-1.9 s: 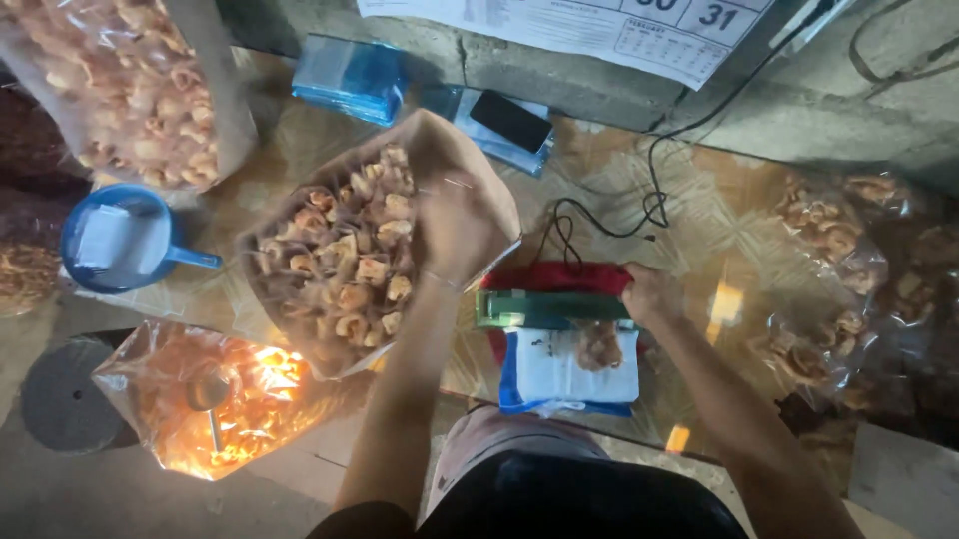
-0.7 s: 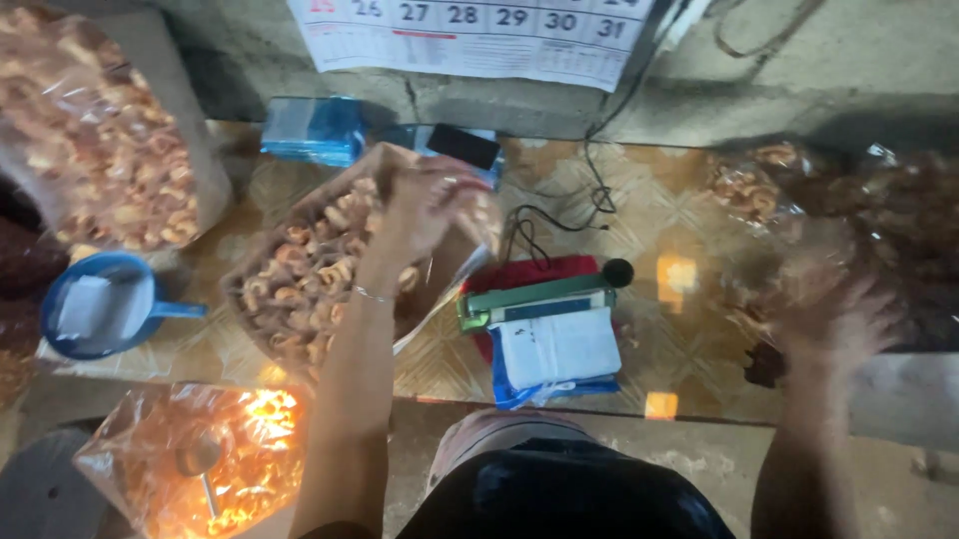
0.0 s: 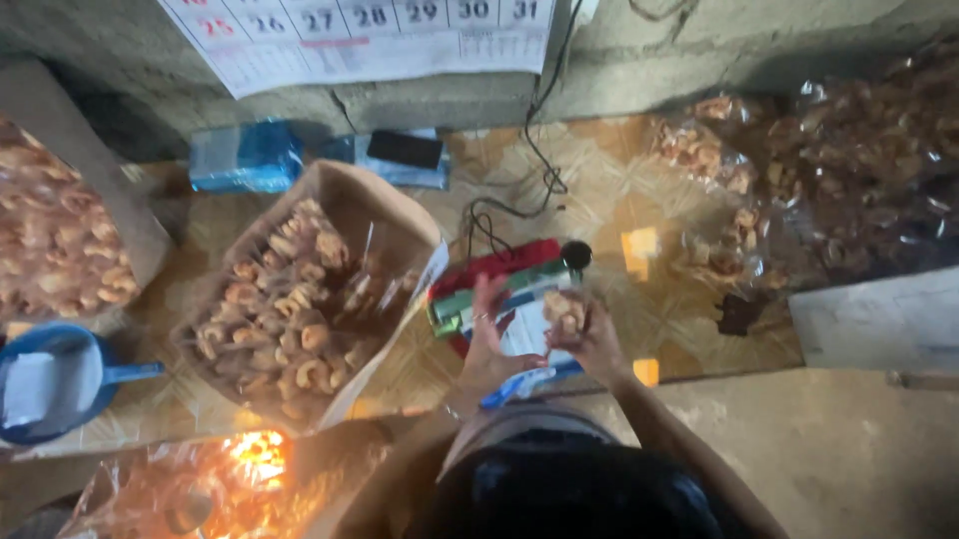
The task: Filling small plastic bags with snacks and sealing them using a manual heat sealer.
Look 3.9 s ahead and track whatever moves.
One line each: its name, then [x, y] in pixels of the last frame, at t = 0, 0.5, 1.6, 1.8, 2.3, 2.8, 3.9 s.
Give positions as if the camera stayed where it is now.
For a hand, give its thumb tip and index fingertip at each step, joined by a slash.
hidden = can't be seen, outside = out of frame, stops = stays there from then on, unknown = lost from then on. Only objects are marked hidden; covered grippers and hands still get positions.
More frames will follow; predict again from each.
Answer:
small clear bag of snacks: [565, 313] [558, 295] [594, 288] [566, 287] [558, 293] [537, 319] [567, 366]
loose snack piece: hidden hidden hidden [674, 234] [617, 290] stops
left hand: [551, 368]/[480, 275] [586, 344]/[574, 261] [578, 345]/[581, 256] [571, 345]/[577, 288] [569, 352]/[566, 316] [549, 374]/[541, 299] [563, 394]/[536, 377]
right hand: [546, 339]/[566, 289] [587, 253]/[589, 257] [649, 269]/[647, 234] [664, 247]/[668, 231] [615, 257]/[601, 231] [556, 325]/[558, 321] [598, 366]/[598, 363]

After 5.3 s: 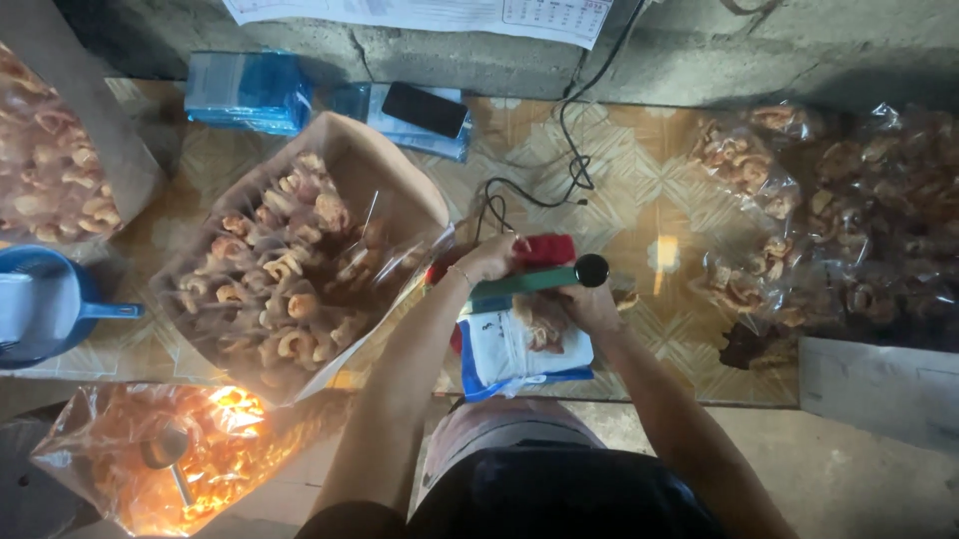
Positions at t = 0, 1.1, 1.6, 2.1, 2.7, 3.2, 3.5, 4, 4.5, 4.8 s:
green heat sealer with black knob: [524, 283] [496, 287] [505, 300] stops
small clear bag of snacks: hidden hidden [362, 162] [490, 264] [585, 311] [597, 348] [541, 339] [549, 342] [571, 371] [557, 350]
left hand: [535, 248]/[532, 254] [407, 199]/[376, 180] [333, 181]/[333, 172] [474, 209]/[517, 226] [584, 353]/[599, 277] [572, 396]/[591, 347] [538, 383]/[542, 310] [550, 355]/[540, 355] [547, 371]/[540, 338] [525, 325]/[534, 299]
right hand: [562, 282]/[556, 281] [571, 249]/[566, 240] [604, 248]/[599, 235] [673, 304]/[673, 303] [608, 283]/[618, 273] [622, 349]/[617, 337] [557, 344]/[561, 343] [571, 343]/[573, 346] [605, 356]/[606, 347] [566, 317]/[570, 325]

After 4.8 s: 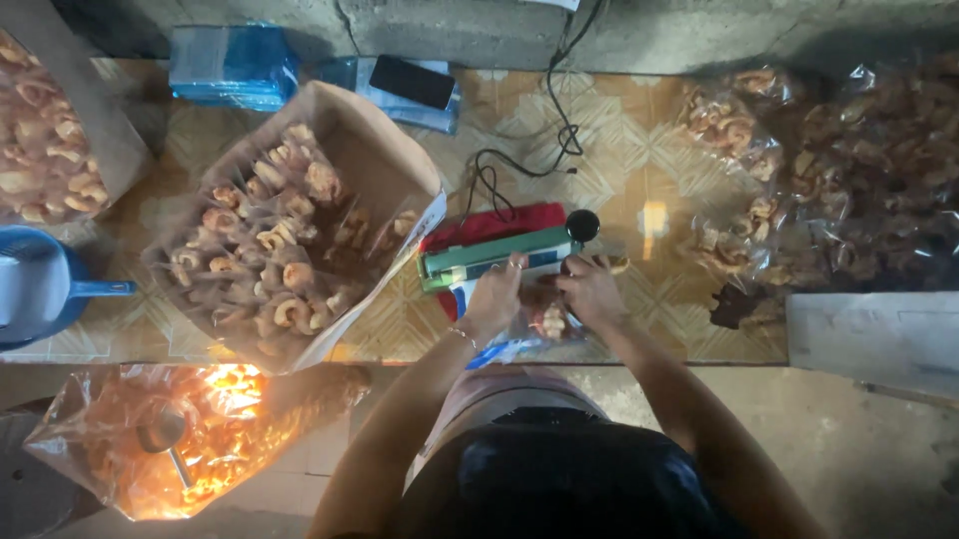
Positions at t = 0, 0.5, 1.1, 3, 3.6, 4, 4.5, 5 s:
green heat sealer with black knob: [498, 256] [515, 249] [518, 238] [490, 314] stops
small clear bag of snacks: [548, 314] [540, 285] [544, 285] hidden hidden hidden hidden hidden
small clear bag of snacks: hidden hidden hidden [536, 215] [537, 297] [542, 299] [555, 266] [564, 274]
left hand: [517, 293]/[525, 266] [518, 203]/[523, 209] [521, 212]/[528, 211] [535, 168]/[542, 162] [567, 284]/[558, 238] [577, 311]/[574, 241] [562, 328]/[559, 252] [545, 346]/[574, 291]
right hand: [557, 282]/[561, 290] [555, 254]/[547, 260] [536, 203]/[540, 205] [712, 186]/[756, 142] [577, 273]/[575, 250] [564, 260]/[573, 258] [586, 277]/[575, 255] [607, 292]/[589, 263]

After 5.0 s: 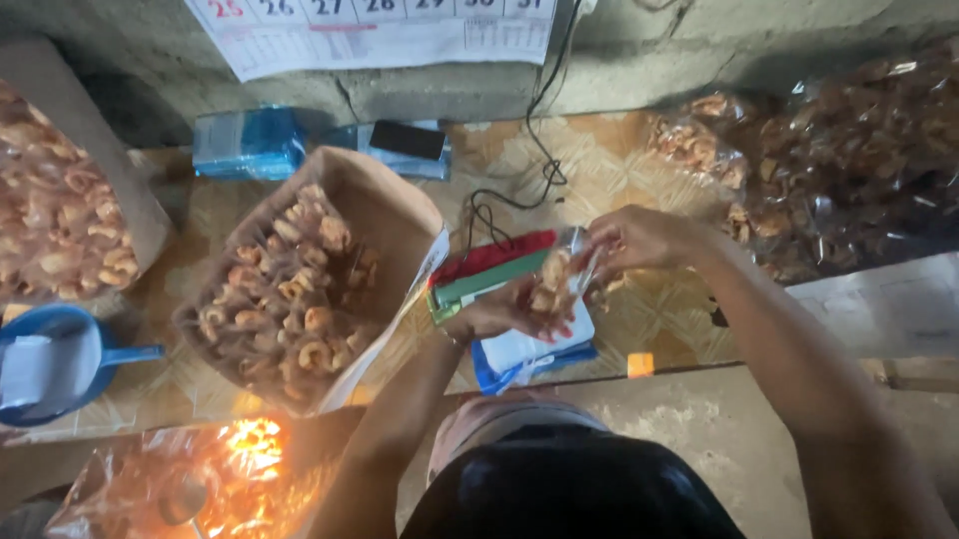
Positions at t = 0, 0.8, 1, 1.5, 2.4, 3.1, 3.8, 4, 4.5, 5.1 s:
green heat sealer with black knob: [491, 281] [491, 281] [491, 281] [491, 281] [491, 281] [491, 281] [491, 281] [513, 233] [521, 257] [502, 270]
small clear bag of snacks: [557, 280] [563, 273] [562, 276] [564, 284] [549, 299] [544, 313] [555, 318] [551, 306] stops
left hand: [550, 348]/[569, 296] [562, 321]/[554, 283] [570, 316]/[566, 275] [568, 325]/[563, 264] [573, 309]/[575, 283] [540, 332]/[534, 333] [519, 305]/[521, 291] [508, 254]/[511, 241] [524, 253]/[521, 246] [445, 213]/[431, 201]
right hand: [598, 291]/[579, 269] [590, 277]/[569, 247] [583, 286]/[572, 264] [589, 284]/[581, 274] [599, 311]/[579, 292] [569, 320]/[568, 321] [554, 285]/[559, 296] [556, 279]/[555, 285] [568, 201]/[559, 197] [558, 235]/[553, 231]

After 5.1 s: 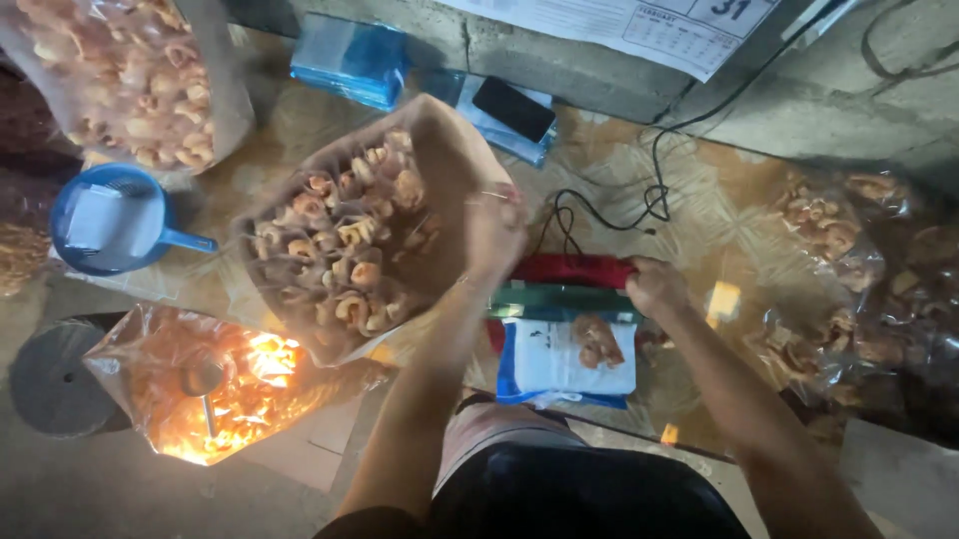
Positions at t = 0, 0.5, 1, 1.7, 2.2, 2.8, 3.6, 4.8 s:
small clear bag of snacks: hidden hidden [466, 232] [659, 324] [680, 367] [696, 379] [670, 347] [629, 372]
left hand: [523, 214]/[513, 196] [438, 226]/[431, 230] [454, 208]/[455, 200] [675, 277]/[680, 280] [654, 435]/[697, 390] [685, 441]/[706, 393] [652, 402]/[668, 338] [623, 418]/[640, 381]
right hand: [631, 272]/[626, 263] [638, 271]/[633, 266] [597, 342]/[611, 338] [693, 339]/[713, 322] [735, 365]/[706, 346] [743, 373]/[748, 338] [714, 349]/[710, 340] [669, 375]/[668, 369]

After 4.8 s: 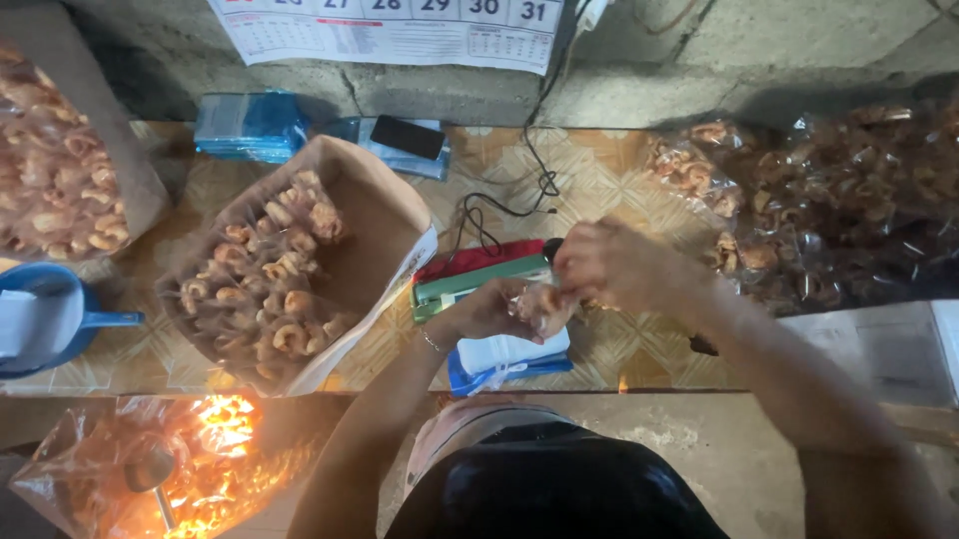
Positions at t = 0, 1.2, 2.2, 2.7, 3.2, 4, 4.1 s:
green heat sealer with black knob: [479, 283] [479, 283] [502, 279] [495, 279] [483, 287] [490, 283] [490, 283]
small clear bag of snacks: [542, 307] [531, 340] [522, 305] [526, 301] [526, 301] [523, 309] [519, 314]
small clear bag of snacks: hidden hidden hidden hidden [311, 178] [401, 193] [431, 188]
left hand: [543, 343]/[548, 306] [503, 311]/[510, 295] [510, 250]/[508, 251] [495, 266]/[502, 247] [353, 187]/[298, 170] [385, 172]/[378, 156] [406, 161]/[395, 135]
right hand: [569, 293]/[568, 289] [543, 301]/[540, 302] [548, 267]/[545, 264] [529, 251]/[524, 247] [542, 249]/[535, 243] [512, 307]/[529, 317] [528, 297]/[527, 315]

